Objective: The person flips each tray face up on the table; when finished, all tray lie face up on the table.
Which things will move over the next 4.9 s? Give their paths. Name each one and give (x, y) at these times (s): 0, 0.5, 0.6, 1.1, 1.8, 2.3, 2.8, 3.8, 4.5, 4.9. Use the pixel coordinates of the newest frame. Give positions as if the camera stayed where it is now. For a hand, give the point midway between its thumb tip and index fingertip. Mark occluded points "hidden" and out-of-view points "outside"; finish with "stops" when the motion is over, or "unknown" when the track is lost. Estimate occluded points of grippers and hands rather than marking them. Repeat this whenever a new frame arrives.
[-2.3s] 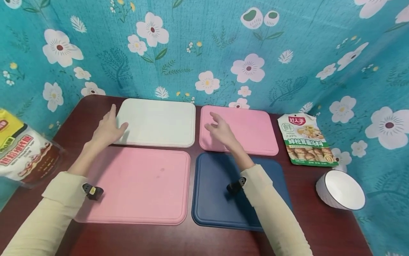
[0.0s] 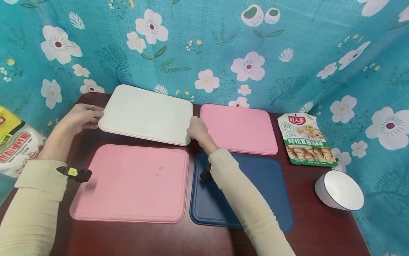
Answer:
white tray: (148, 115) (146, 109) (145, 108) (147, 98) (158, 90) (168, 88) (182, 89) (206, 108) (208, 111) (198, 113)
left hand: (106, 111) (107, 97) (107, 94) (114, 76) (139, 54) (159, 53) (187, 55) (235, 78) (165, 107) (157, 118)
right hand: (194, 128) (194, 131) (194, 130) (189, 130) (184, 127) (199, 121) (209, 87) (231, 66) (251, 88) (246, 100)

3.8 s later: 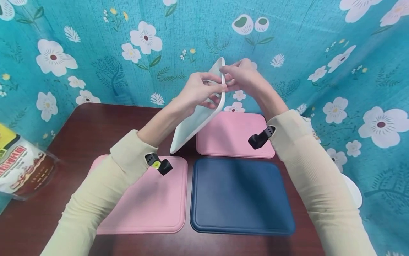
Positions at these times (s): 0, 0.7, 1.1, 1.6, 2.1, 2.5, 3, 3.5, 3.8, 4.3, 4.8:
white tray: (201, 114) (204, 116) (194, 119) (178, 125) (159, 128) (151, 127) stops
left hand: (228, 84) (161, 115) (154, 125) (139, 129) (120, 129) (112, 130) (109, 130) (109, 131) (109, 131) (107, 131) (109, 127)
right hand: (224, 72) (244, 93) (240, 105) (225, 120) (204, 128) (194, 128) (190, 133) (190, 135) (191, 134) (190, 133) (197, 128)

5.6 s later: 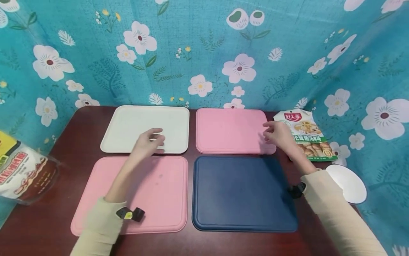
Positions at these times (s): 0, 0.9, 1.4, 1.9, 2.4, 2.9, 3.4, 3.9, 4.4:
small pink tray: (234, 131) (235, 131) (235, 131) (235, 129) (235, 125) (231, 118) (225, 106) (221, 100) (233, 104)
left hand: (165, 133) (210, 133) (209, 130) (204, 125) (203, 122) (206, 106) (211, 77) (224, 65) (248, 66)
right hand: (267, 130) (276, 137) (277, 137) (278, 137) (274, 135) (267, 137) (250, 138) (233, 126) (253, 49)

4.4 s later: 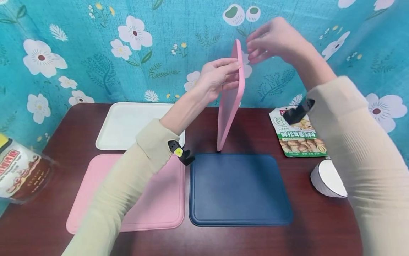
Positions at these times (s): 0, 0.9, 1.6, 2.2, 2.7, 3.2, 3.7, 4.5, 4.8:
small pink tray: (230, 100) (247, 100) (243, 104) (234, 123) (234, 126) stops
left hand: (245, 62) (220, 86) (200, 119) (196, 127) (199, 129) (200, 130) (198, 130) (192, 163) (200, 187)
right hand: (249, 45) (267, 59) (289, 79) (277, 122) (274, 128) (272, 127) (274, 132) (285, 166) (291, 182)

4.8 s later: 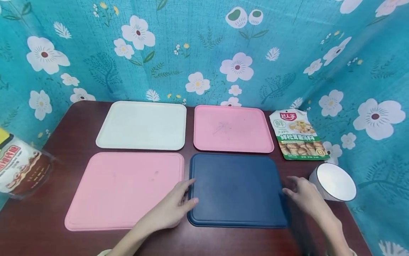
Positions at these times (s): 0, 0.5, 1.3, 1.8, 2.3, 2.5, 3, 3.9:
dark blue tray: (237, 189) (237, 189) (240, 189) (240, 189) (241, 187) (240, 187) (238, 181) (224, 163)
left hand: (199, 188) (201, 191) (200, 183) (195, 180) (197, 178) (199, 178) (205, 171) (213, 141)
right hand: (289, 184) (287, 190) (289, 190) (290, 189) (287, 188) (286, 188) (279, 184) (269, 177)

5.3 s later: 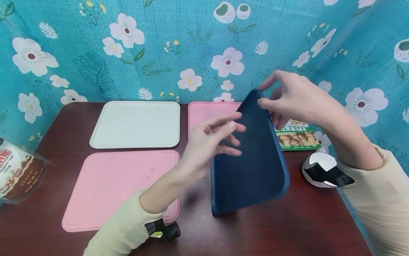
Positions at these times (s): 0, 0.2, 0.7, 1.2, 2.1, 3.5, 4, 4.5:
dark blue tray: (249, 158) (252, 158) (254, 164) (255, 174) (236, 183) stops
left hand: (243, 121) (219, 123) (188, 159) (195, 168) (189, 171) (197, 176) (197, 173) (171, 171)
right hand: (264, 96) (273, 99) (300, 118) (305, 135) (286, 169) (284, 168) (285, 170) (268, 180)

